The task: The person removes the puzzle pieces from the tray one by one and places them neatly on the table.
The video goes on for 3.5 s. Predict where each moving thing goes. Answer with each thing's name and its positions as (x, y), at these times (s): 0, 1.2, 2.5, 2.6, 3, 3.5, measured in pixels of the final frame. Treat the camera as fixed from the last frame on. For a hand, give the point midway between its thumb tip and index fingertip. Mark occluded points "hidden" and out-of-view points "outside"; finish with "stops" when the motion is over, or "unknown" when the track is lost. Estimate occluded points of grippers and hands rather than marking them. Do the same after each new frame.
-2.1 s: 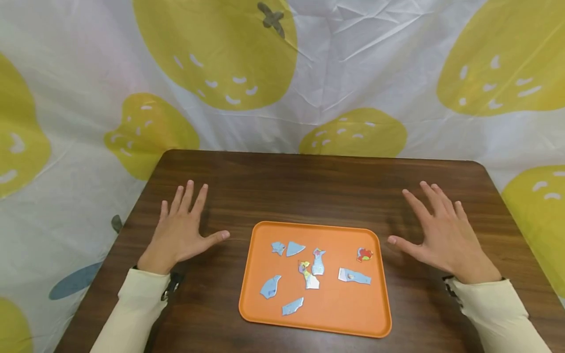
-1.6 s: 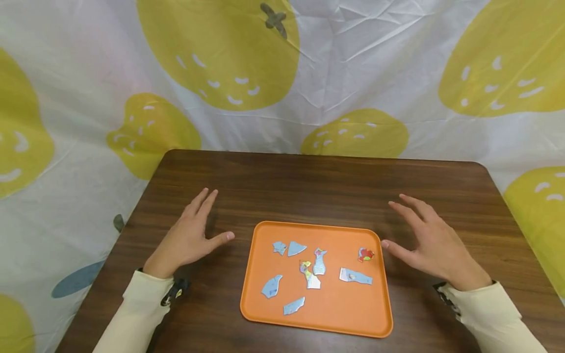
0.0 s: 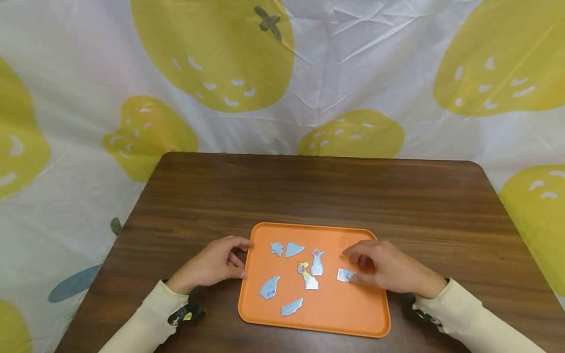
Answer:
long light blue puzzle piece with pink end: (350, 277) (351, 276) (331, 240) (327, 237) (312, 219) (295, 203)
right hand: (345, 262) (343, 268) (329, 231) (325, 227) (313, 211) (299, 195)

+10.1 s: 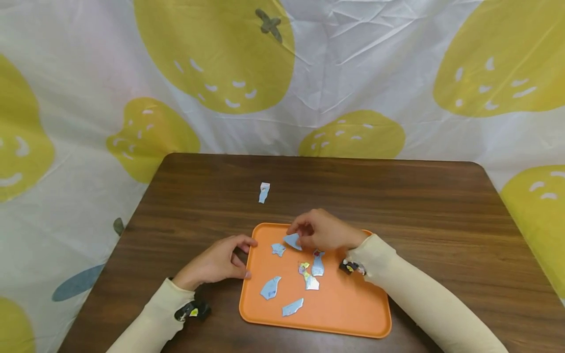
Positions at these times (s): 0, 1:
triangular light blue puzzle piece: (293, 241) (285, 207)
right hand: (296, 237) (288, 203)

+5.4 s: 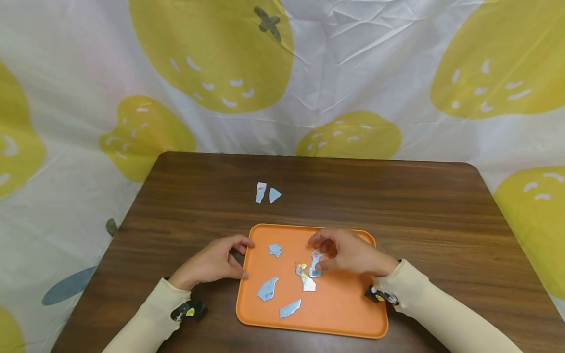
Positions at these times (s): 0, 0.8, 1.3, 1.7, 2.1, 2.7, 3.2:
vase-shaped light blue puzzle piece with red mark: (315, 265) (317, 266) (323, 264) (317, 250) (315, 237) (310, 217) (301, 201)
right hand: (314, 252) (316, 264) (324, 252) (325, 245) (322, 236) (318, 221) (308, 201)

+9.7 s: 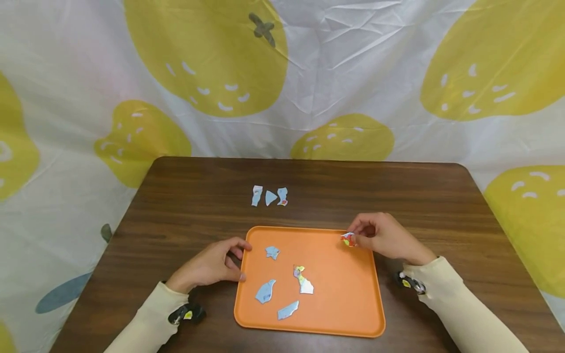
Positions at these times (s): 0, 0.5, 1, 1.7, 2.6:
red and yellow puzzle piece: (349, 239) (341, 227) (330, 210) (316, 197) (300, 196)
right hand: (349, 235) (340, 222) (328, 205) (315, 193) (301, 192)

